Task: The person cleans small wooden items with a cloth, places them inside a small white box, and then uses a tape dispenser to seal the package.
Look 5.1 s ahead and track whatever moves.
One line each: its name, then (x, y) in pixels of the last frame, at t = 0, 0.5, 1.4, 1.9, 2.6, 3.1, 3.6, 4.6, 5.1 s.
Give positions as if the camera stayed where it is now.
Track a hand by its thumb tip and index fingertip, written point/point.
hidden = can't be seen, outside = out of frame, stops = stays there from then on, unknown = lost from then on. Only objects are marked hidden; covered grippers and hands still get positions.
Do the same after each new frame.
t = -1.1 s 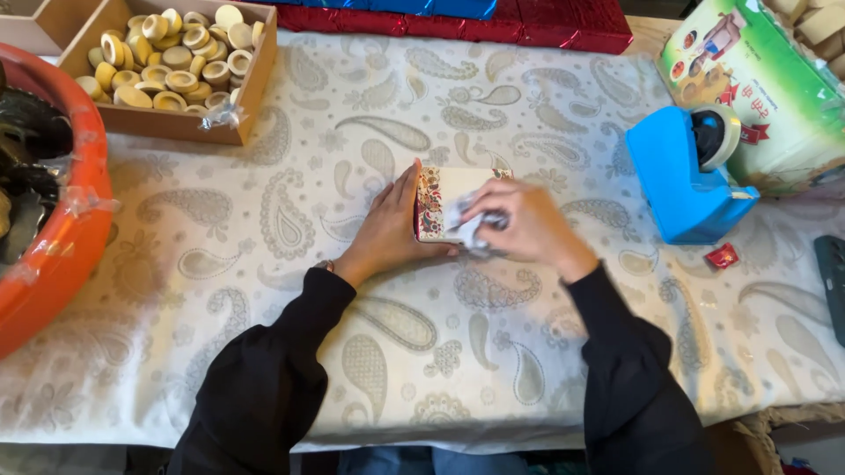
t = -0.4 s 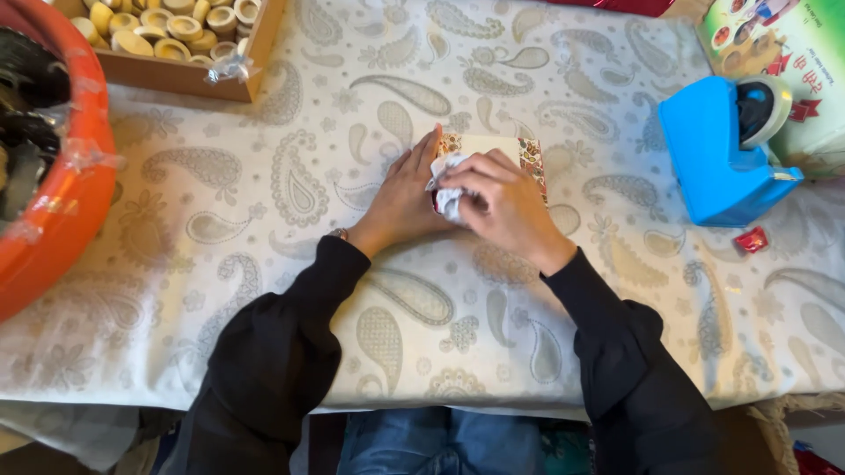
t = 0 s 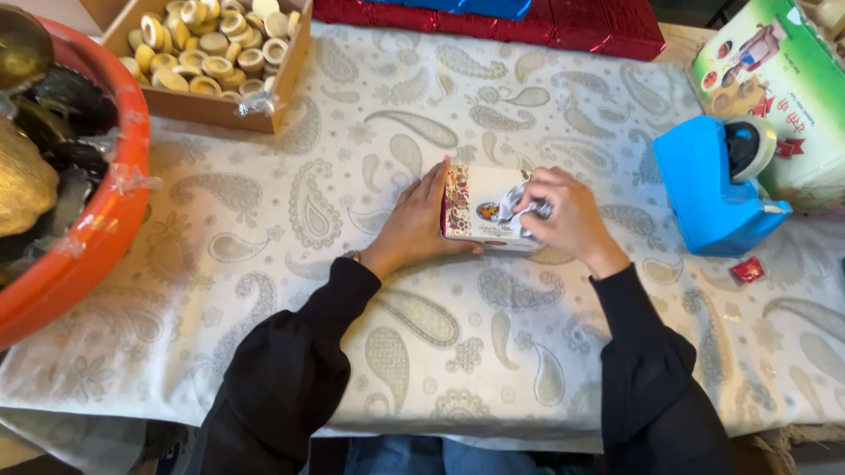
crumpled white cloth: (520, 210) (517, 177) (521, 206) (519, 176) (529, 221) (513, 190) (518, 187) (489, 216) (465, 198)
right hand: (524, 216)/(523, 210) (525, 188)/(509, 180) (515, 216)/(501, 188) (520, 187)/(508, 168) (526, 232)/(523, 222) (523, 197)/(510, 174) (529, 201)/(506, 180) (502, 235)/(480, 216) (474, 219)/(458, 199)

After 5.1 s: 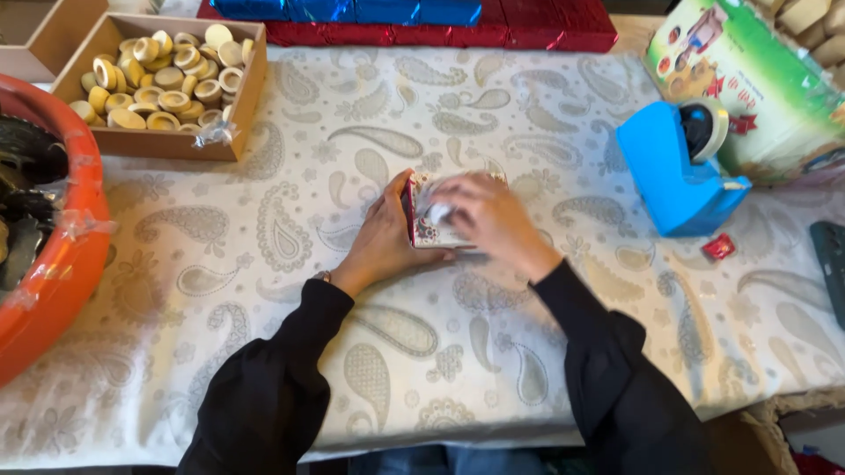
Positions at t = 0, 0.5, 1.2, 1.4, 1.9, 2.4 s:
crumpled white cloth: (433, 207) (428, 209) (432, 226) (454, 192) (422, 214) (442, 226)
right hand: (444, 227)/(426, 208) (441, 222)/(419, 199) (435, 246)/(425, 222) (457, 210)/(449, 185) (433, 237)/(410, 211) (459, 245)/(448, 227)

